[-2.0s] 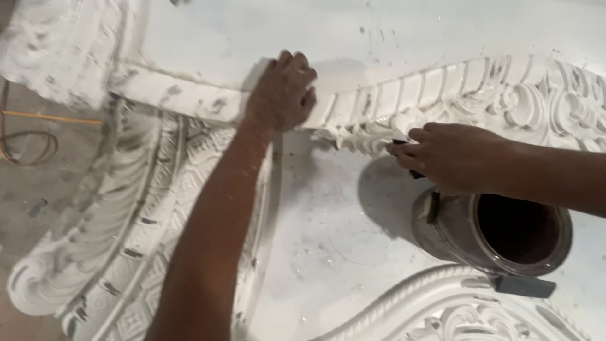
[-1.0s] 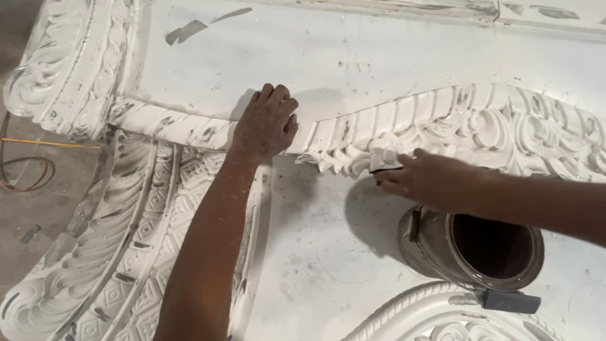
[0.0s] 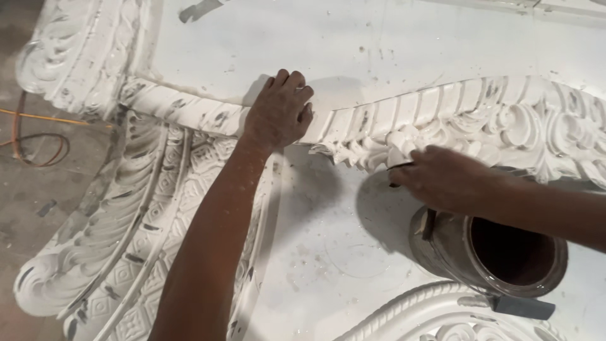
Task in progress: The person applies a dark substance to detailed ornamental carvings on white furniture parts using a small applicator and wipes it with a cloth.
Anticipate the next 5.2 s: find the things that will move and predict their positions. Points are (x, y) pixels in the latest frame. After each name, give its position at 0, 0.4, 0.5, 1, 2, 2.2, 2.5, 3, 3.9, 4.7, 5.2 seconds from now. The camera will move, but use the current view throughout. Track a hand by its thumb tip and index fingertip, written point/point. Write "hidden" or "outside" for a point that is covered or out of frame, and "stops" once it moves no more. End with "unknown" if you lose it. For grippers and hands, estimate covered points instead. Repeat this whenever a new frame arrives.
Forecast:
dark folded sandpaper applicator: (398, 172) (393, 180) (401, 172) (386, 161) (385, 173) (387, 183) (380, 169) (381, 173) (472, 120) (374, 199) (380, 171)
left hand: (309, 108)/(307, 99) (310, 106)/(306, 97) (311, 106)/(307, 97) (306, 104)/(302, 94) (308, 106)/(306, 95) (309, 107)/(306, 95) (309, 105)/(306, 94) (306, 106)/(304, 94) (310, 109)/(306, 99) (309, 106)/(295, 112) (313, 101)/(299, 109)
right hand: (426, 198)/(400, 166) (435, 195)/(399, 183) (453, 179)/(403, 180) (434, 201)/(391, 179) (424, 196)/(393, 179) (430, 205)/(392, 185) (421, 198)/(382, 180) (426, 204)/(407, 176) (453, 175)/(420, 165) (376, 195)/(399, 178) (368, 203)/(371, 175)

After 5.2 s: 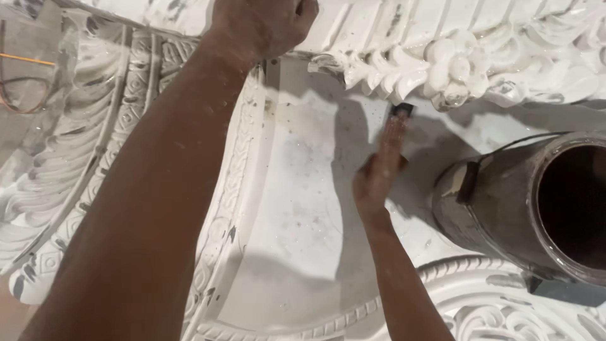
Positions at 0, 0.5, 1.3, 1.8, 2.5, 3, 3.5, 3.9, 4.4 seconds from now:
dark folded sandpaper applicator: (401, 112) (394, 121) (445, 123) (458, 136) (444, 151) (456, 114) (459, 103) (454, 146) (438, 118)
left hand: (316, 3)/(297, 18) outside (308, 11)/outside (313, 12)/(297, 14) (312, 18)/(300, 10) (314, 11)/(292, 15) outside outside outside
right hand: (381, 153)/(389, 116) (374, 160)/(398, 123) (434, 144)/(463, 123) (441, 162)/(461, 140) (432, 169)/(462, 145) (434, 138)/(456, 120) (433, 135)/(468, 114) (436, 160)/(476, 139) (423, 137)/(456, 114)

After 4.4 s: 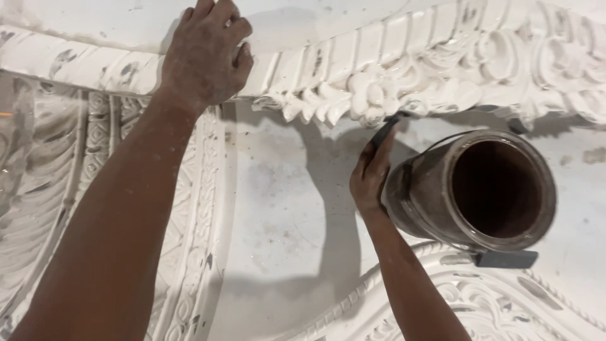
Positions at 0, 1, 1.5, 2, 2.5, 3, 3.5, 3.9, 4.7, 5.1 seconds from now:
dark folded sandpaper applicator: (383, 134) (431, 114) (417, 138) (418, 114) (417, 112) (573, 207) hidden hidden (430, 89) (482, 25)
open metal can: (473, 191) (473, 191) (473, 191) (473, 191) (473, 191) (473, 191) (462, 183) (404, 181) (381, 167) (374, 167)
left hand: (246, 48)/(243, 39) (253, 51)/(250, 42) (250, 56)/(246, 48) (251, 58)/(248, 49) (244, 49)/(240, 42) (326, 114)/(326, 88) (440, 174)/(437, 129) (366, 172)/(375, 134) (341, 169)/(335, 134) (334, 162)/(327, 128)
right hand: (375, 152)/(397, 129) (394, 131)/(436, 123) (385, 143)/(426, 137) (370, 136)/(405, 120) (374, 136)/(406, 125) (561, 218)/(578, 181) (454, 173)/(435, 161) (509, 203)/(451, 216) (487, 59)/(423, 102) (553, 11)/(474, 66)

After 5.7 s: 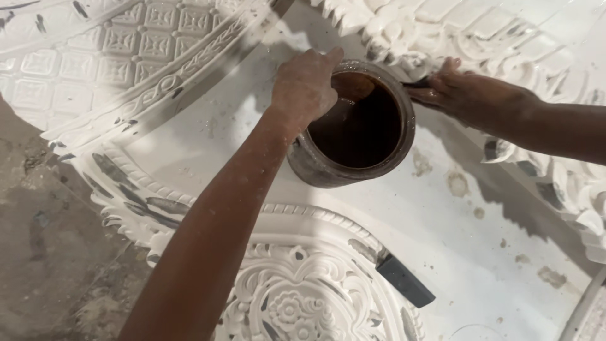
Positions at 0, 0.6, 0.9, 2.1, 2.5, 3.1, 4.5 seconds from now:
dark folded sandpaper applicator: (419, 85) (450, 96) (433, 93) (429, 83) (420, 81) (439, 84) (459, 103)
left hand: (318, 86)/(332, 59) (312, 87)/(329, 62) (313, 90)/(330, 62) (365, 115)/(334, 94) (367, 117)/(334, 96) (359, 103)/(331, 97) (350, 101)/(316, 100)
right hand: (481, 83)/(437, 94) (503, 97)/(455, 105) (501, 106)/(446, 106) (491, 82)/(423, 95) (481, 92)/(422, 97) (500, 108)/(443, 105) (502, 118)/(441, 116)

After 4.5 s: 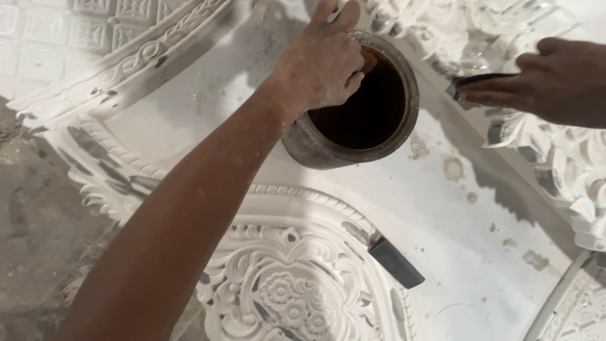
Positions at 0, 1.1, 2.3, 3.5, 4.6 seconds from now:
dark folded sandpaper applicator: (481, 81) (434, 81) (461, 94) (459, 93) (484, 91)
right hand: (528, 98)/(459, 95) (494, 106)/(439, 86) (497, 108)/(459, 91) (490, 107)/(468, 87) (531, 128)/(480, 106)

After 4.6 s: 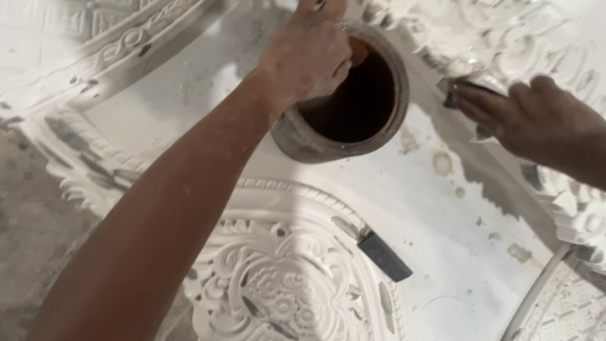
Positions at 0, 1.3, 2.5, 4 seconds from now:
right hand: (514, 126)/(467, 103) (519, 140)/(474, 129) (525, 122)/(471, 96) (524, 123)/(472, 101)

